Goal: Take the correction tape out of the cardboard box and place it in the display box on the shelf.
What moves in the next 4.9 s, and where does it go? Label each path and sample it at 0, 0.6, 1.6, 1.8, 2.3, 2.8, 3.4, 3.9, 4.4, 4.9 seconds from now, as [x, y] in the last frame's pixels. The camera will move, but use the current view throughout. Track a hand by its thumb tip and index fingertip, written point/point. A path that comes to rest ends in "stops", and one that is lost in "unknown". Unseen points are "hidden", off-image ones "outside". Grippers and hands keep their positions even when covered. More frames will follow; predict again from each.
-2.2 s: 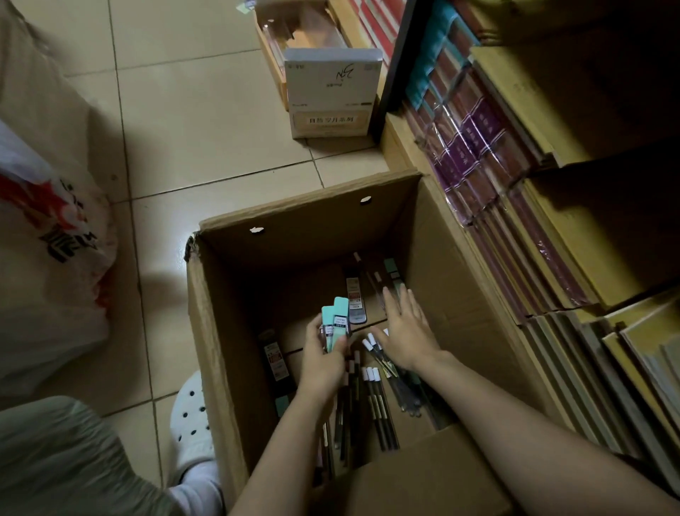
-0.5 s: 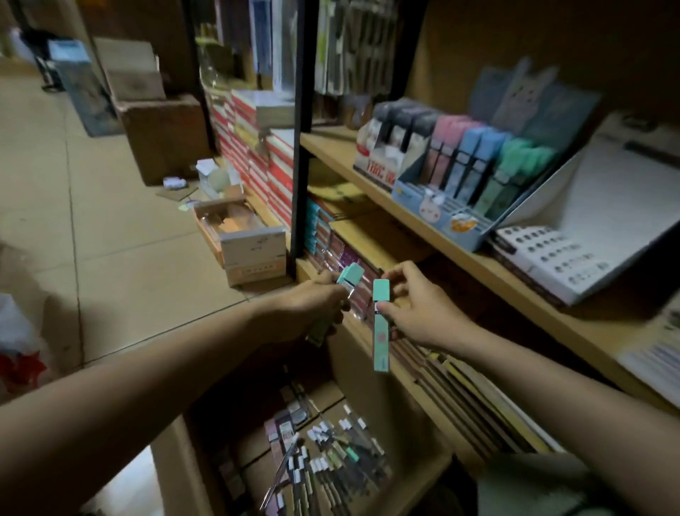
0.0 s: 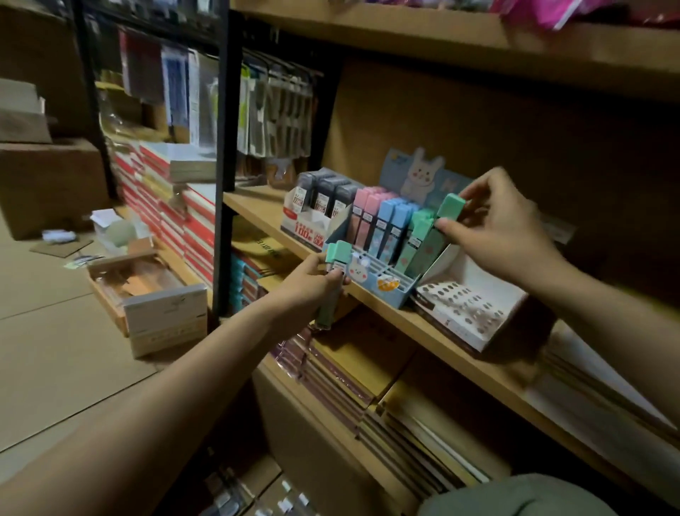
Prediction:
green slim case: [436, 236] [422, 240] [415, 250] [418, 250] [409, 255] [409, 255] hidden hidden hidden hidden
green slim case: [336, 279] [334, 265] [349, 277] [352, 275] [370, 255] [412, 236] [400, 250] [399, 242] stops
green slim case: [326, 283] [326, 267] [338, 276] [341, 274] [340, 276] [336, 281] [342, 280] [382, 275] [430, 236] [415, 248]
left hand: [340, 271]/[344, 259] [336, 254]/[340, 241] [353, 264]/[356, 252] [356, 264]/[360, 256] [348, 254]/[358, 255] [342, 268]/[350, 259] [347, 269]/[348, 260] [387, 266]/[390, 258] [383, 312]/[397, 266] [379, 317]/[396, 274]
right hand: [435, 222]/[458, 197] [425, 225]/[439, 204] [418, 241]/[428, 227] [425, 226]/[434, 212] [375, 230]/[380, 215] [419, 215]/[421, 195] [399, 229]/[407, 214] [391, 249]/[393, 228] [434, 215]/[447, 195] [416, 233]/[428, 215]

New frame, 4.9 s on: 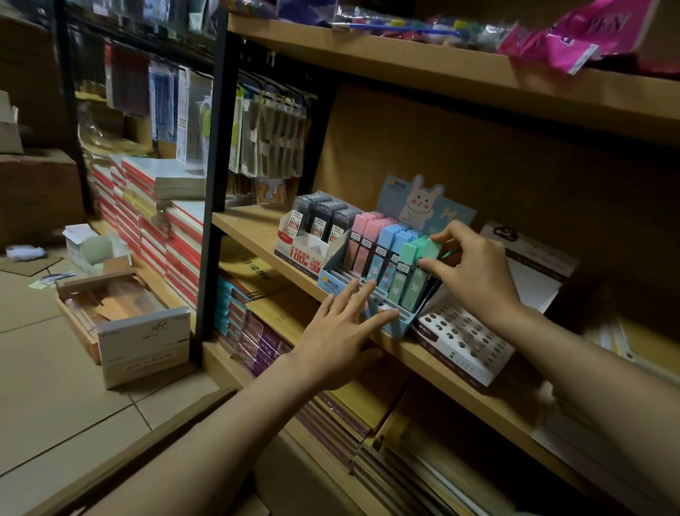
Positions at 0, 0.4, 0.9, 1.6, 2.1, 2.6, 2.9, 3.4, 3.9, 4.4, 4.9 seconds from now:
left hand: [382, 348]/[399, 302] [379, 348]/[398, 302] [377, 350]/[398, 302] [252, 471]/[270, 443] outside outside outside outside outside outside outside
right hand: [420, 261]/[432, 244] [415, 272]/[429, 252] [415, 279]/[431, 236] [282, 449]/[276, 437] outside outside outside outside outside outside outside

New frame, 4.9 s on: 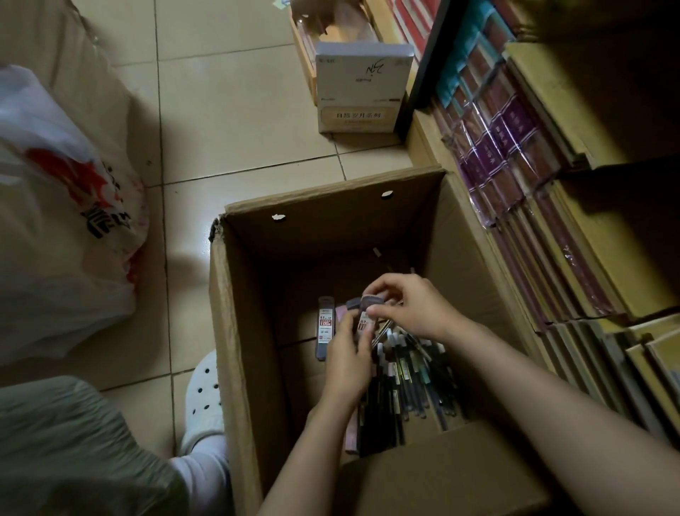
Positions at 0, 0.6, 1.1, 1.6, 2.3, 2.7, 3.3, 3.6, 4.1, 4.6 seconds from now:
black case with white label: [360, 324] [365, 324] [424, 275] outside hidden outside outside outside stops
black case with white label: [365, 320] [323, 326] [384, 272] outside outside outside outside outside hidden hidden
left hand: [374, 323]/[373, 308] [324, 326]/[330, 320] [395, 283]/[379, 210] outside outside outside outside outside unknown
right hand: [366, 310]/[362, 294] [366, 337]/[361, 292] [431, 260]/[431, 226] unknown

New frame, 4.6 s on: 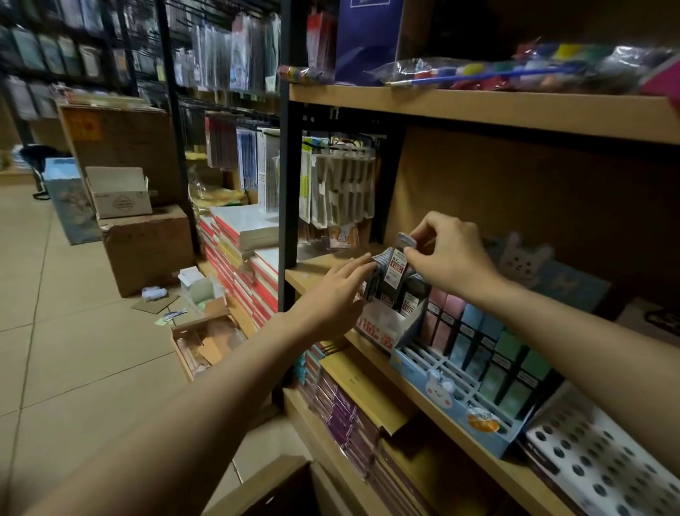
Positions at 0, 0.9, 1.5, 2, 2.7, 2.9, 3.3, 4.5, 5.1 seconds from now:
black case with white label: [395, 269] [386, 293] hidden hidden hidden hidden hidden hidden hidden
left hand: [363, 301]/[377, 255] [373, 354]/[358, 302] outside outside outside outside outside outside outside
right hand: [408, 246]/[411, 242] [401, 273]/[396, 259] outside outside outside outside outside outside outside

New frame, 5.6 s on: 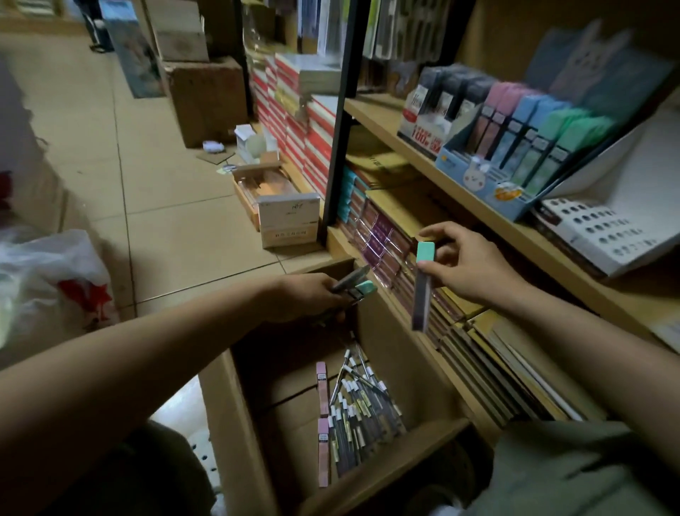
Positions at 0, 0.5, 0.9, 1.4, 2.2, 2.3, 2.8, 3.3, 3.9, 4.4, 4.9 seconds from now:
black case with white label: [346, 283] [396, 208] [464, 162] [441, 139] [439, 149] [439, 150] [454, 142] [445, 146] [447, 159] [448, 157] [444, 130]
green slim case: [354, 296] [421, 203] [486, 156] [448, 144] [456, 148] [458, 150] [475, 144] [552, 124] [556, 146] [547, 156] [548, 157]
green slim case: [423, 285] [450, 230] [501, 181] [577, 121] [538, 145] [535, 149] [528, 153] stops
left hand: [350, 296]/[353, 305] [425, 225]/[425, 232] [486, 201]/[491, 184] [457, 167]/[467, 147] [456, 164]/[463, 164] [458, 165]/[463, 167] [474, 155]/[479, 160] [457, 151]/[467, 174] [452, 162]/[456, 161] [448, 166]/[455, 160] [443, 146]/[449, 128]
right hand: [417, 262]/[418, 233] [458, 209]/[473, 193] [504, 136]/[519, 148] [588, 96]/[589, 97] [540, 125]/[558, 97] [535, 134]/[553, 109] [531, 112]/[553, 84] [556, 110]/[581, 84] [558, 135]/[585, 99] [552, 145]/[566, 124] [536, 97]/[558, 57]

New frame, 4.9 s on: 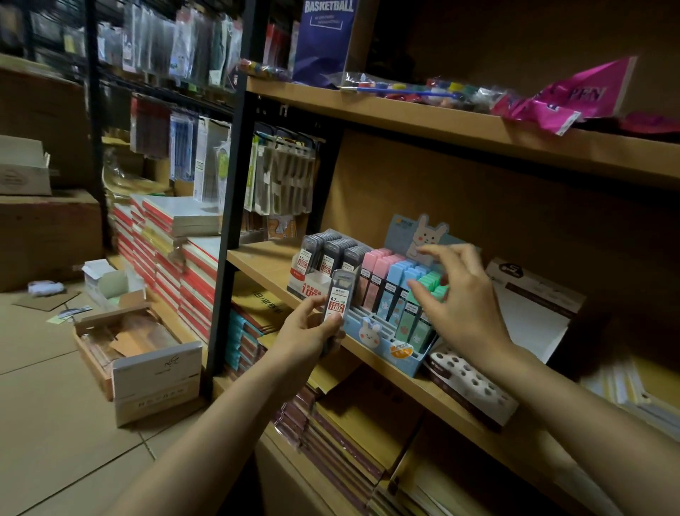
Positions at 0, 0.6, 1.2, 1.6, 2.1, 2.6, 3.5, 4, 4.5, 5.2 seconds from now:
black case with white label: [337, 301] [321, 217] [304, 256] [301, 259] [308, 269] stops
pink slim case: hidden hidden hidden hidden outside outside outside outside outside [384, 429]
pink slim case: hidden hidden hidden hidden outside outside outside outside outside [373, 488]
left hand: [339, 318]/[341, 299] [322, 289]/[311, 266] [327, 295]/[322, 265] [329, 302]/[321, 265] [274, 440]/[280, 429] outside outside outside outside [344, 401]/[368, 441]
right hand: [408, 281]/[415, 251] [331, 205]/[337, 194] [305, 242]/[310, 231] [319, 249]/[305, 228] [317, 426]/[304, 426] outside outside outside outside [390, 404]/[396, 382]

